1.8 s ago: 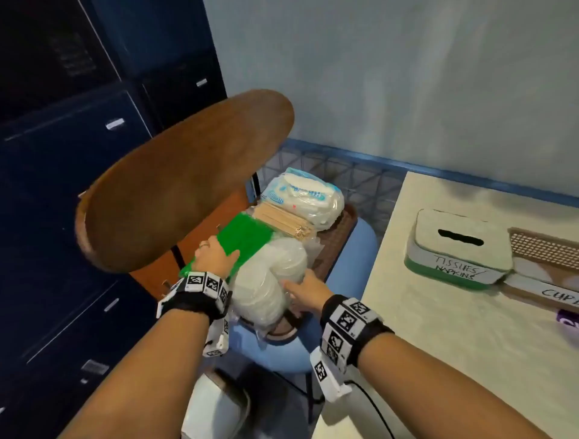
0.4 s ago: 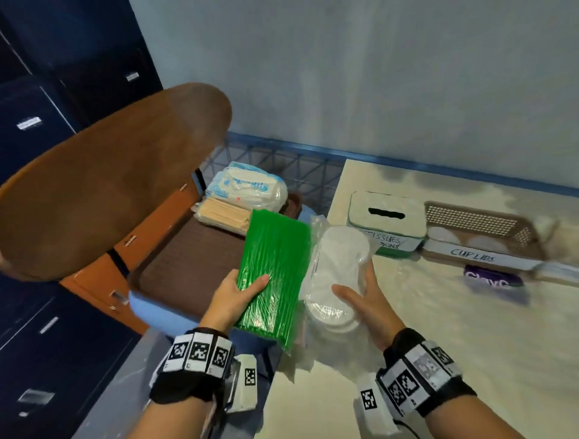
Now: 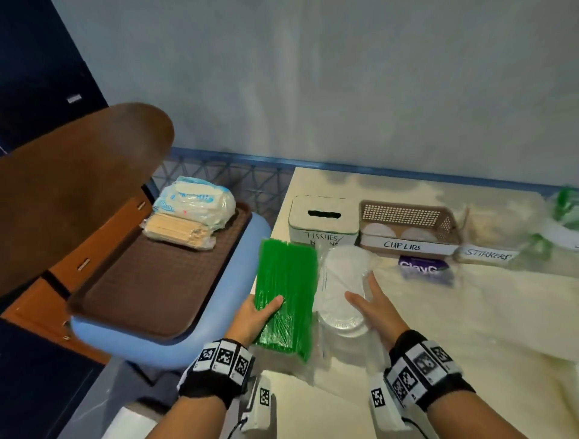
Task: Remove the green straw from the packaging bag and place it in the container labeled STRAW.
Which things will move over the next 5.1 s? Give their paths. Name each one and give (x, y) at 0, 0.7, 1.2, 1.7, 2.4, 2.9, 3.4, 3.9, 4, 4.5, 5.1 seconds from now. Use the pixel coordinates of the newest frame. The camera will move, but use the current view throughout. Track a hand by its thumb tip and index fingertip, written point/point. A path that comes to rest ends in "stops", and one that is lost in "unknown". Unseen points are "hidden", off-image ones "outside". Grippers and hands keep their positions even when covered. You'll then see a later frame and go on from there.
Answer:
pack of wooden stirrers: (178, 231) (178, 231) (181, 232) (184, 236) (161, 245) (229, 264) (397, 311) (402, 304) (401, 304) (397, 314) (397, 314)
blue and white tissue pack: (195, 201) (195, 201) (187, 198) (196, 208) (200, 233) (279, 256) (451, 317) (438, 313) (437, 311) (453, 311) (453, 311)
left hand: (289, 292)/(269, 293) (247, 277)/(226, 272) (165, 216)/(140, 231) (177, 225)/(175, 234) (165, 233)/(168, 238) (242, 254)/(243, 246) (418, 308)/(377, 290) (410, 303)/(391, 293) (404, 299)/(390, 293) (389, 278)/(368, 249) (284, 314)/(271, 317)
right hand: (345, 292)/(367, 267) (321, 265)/(343, 237) (188, 194)/(214, 175) (188, 209)/(217, 178) (189, 230)/(216, 221) (267, 256)/(288, 239) (459, 323)/(476, 288) (456, 313)/(460, 295) (456, 313)/(464, 296) (446, 295)/(461, 268) (285, 337)/(301, 304)

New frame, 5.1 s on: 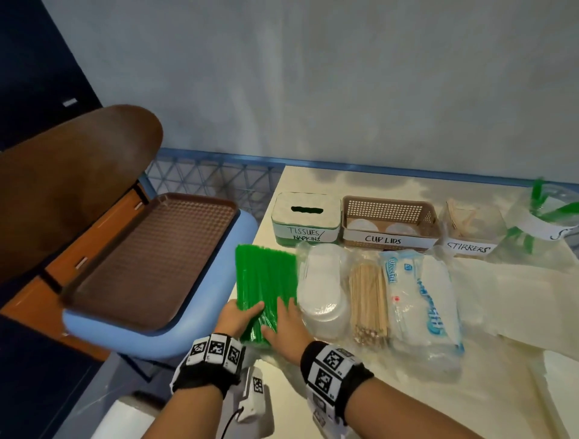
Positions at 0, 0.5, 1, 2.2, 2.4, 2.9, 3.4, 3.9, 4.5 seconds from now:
clear zip bag for green straws: (267, 288) (293, 247) (429, 281) (458, 284) (461, 276) (443, 279) (451, 289) (435, 273) (443, 309)
left hand: (264, 306)/(252, 309) (286, 261)/(273, 247) (409, 268)/(408, 276) (454, 255)/(454, 256) (453, 228)/(452, 231) (467, 279)/(462, 275) (460, 259)/(452, 255) (409, 233)/(419, 237) (439, 276)/(424, 270)
right hand: (262, 327)/(280, 296) (301, 261)/(328, 238) (426, 296)/(434, 280) (454, 252)/(451, 264) (455, 235)/(451, 245) (463, 265)/(450, 274) (443, 261)/(434, 259) (491, 270)/(498, 260) (435, 308)/(433, 290)

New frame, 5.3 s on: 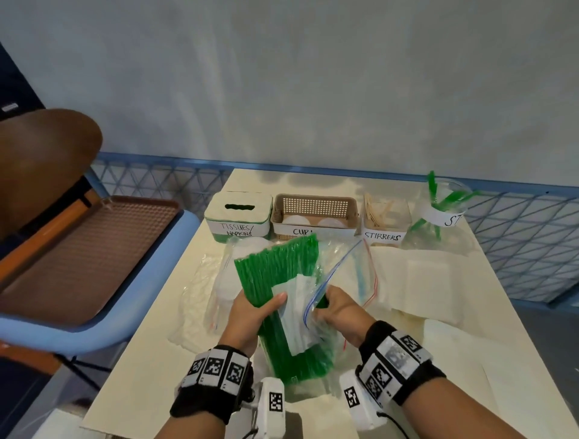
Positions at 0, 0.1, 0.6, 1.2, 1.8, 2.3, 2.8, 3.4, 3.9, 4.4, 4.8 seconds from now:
clear zip bag for green straws: (294, 306) (289, 309) (294, 330) (311, 331) (303, 334) (303, 330) (307, 244) stops
bunch of green straws: (320, 299) (313, 297) (308, 300) (323, 284) (345, 273) (373, 265) (425, 240) (546, 171) (549, 156) (563, 140) (577, 134)
clear jar labeled STRAW: (441, 213) (441, 213) (441, 213) (441, 213) (441, 213) (441, 213) (441, 213) (441, 213) (445, 214) (437, 222) (433, 227)
left hand: (284, 296)/(275, 283) (278, 300)/(272, 289) (284, 314)/(257, 264) (288, 280)/(289, 270) (261, 285)/(261, 303) (263, 291)/(265, 307) (270, 257)/(269, 255) (432, 186)/(430, 179) (449, 213)/(434, 203) (456, 213)/(438, 177) (466, 208)/(464, 205)
right hand: (301, 311)/(299, 292) (296, 312)/(295, 297) (296, 330)/(288, 315) (307, 303)/(305, 302) (323, 271)/(326, 264) (355, 246)/(359, 247) (410, 217)/(416, 221) (525, 151)/(540, 156) (527, 139)/(539, 145) (535, 125)/(548, 128) (547, 119)/(563, 122)

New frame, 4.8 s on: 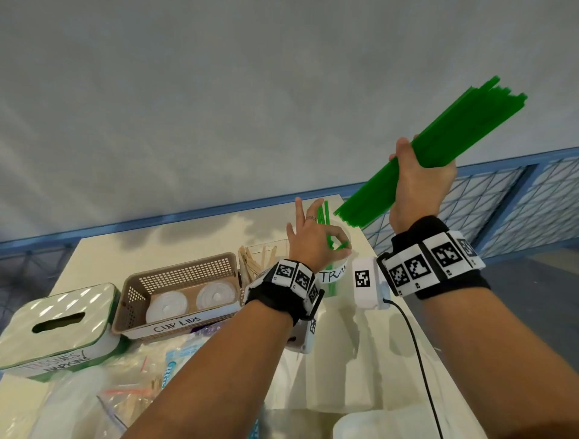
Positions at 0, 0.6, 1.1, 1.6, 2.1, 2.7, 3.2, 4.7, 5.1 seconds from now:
clear zip bag for green straws: (122, 407) (122, 407) (122, 407) (122, 407) (122, 407) outside outside outside outside
bunch of green straws: (430, 154) (368, 179) (333, 228) (326, 247) (322, 254) stops
left hand: (350, 248)/(347, 242) (307, 220)/(312, 216) (307, 218)/(307, 210) (307, 209)/(302, 209) (260, 198)/(255, 193) outside outside outside (111, 423)/(104, 412)
right hand: (396, 139)/(413, 138) (343, 165)/(358, 164) (316, 224)/(331, 215) (309, 244)/(333, 232) (322, 234)/(375, 204) outside outside outside outside

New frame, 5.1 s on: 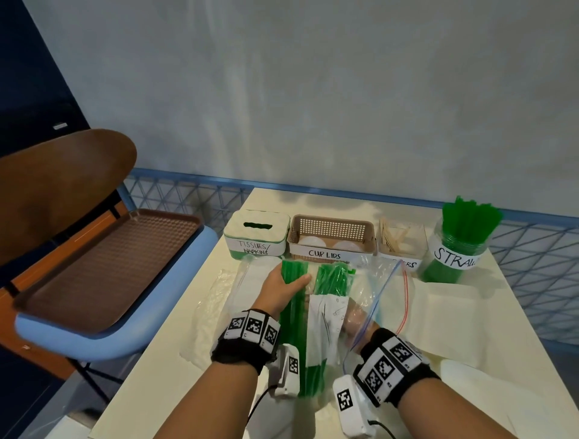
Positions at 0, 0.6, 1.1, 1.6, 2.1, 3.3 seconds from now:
clear zip bag for green straws: (324, 321) (317, 313) (318, 316) (285, 291) stops
bunch of green straws: (326, 317) (371, 307) (427, 304) (520, 243) (552, 185) (473, 219)
bunch of green straws: (293, 317) (279, 315) (282, 315) (268, 292) stops
left hand: (310, 274)/(304, 269) (284, 273)/(273, 265) (288, 276)/(273, 268) (381, 198)/(360, 178) (476, 247)/(431, 202) (478, 245)/(462, 211)
right hand: (324, 311)/(321, 299) (366, 273)/(366, 278) (437, 276)/(434, 282) (530, 213)/(537, 217) (552, 156)/(574, 156) (462, 207)/(489, 192)

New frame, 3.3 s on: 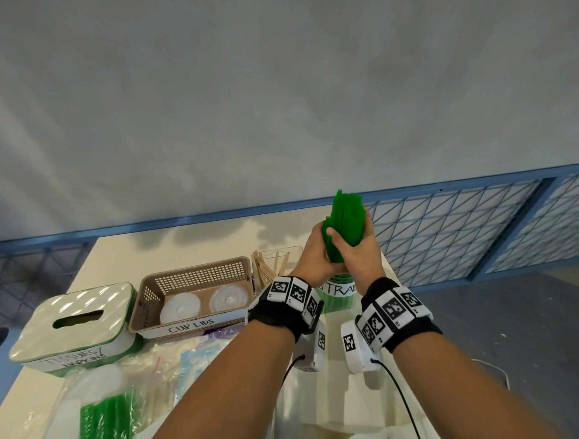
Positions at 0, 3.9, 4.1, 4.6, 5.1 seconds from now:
clear zip bag for green straws: (131, 412) (195, 391) (184, 397) (171, 391) (172, 389)
bunch of green straws: (109, 419) hidden (211, 387) (269, 339) (333, 295)
left hand: (355, 268)/(333, 226) (66, 388)/(69, 380) (81, 392)/(89, 404) (51, 427)/(54, 434) (57, 342)/(16, 308)

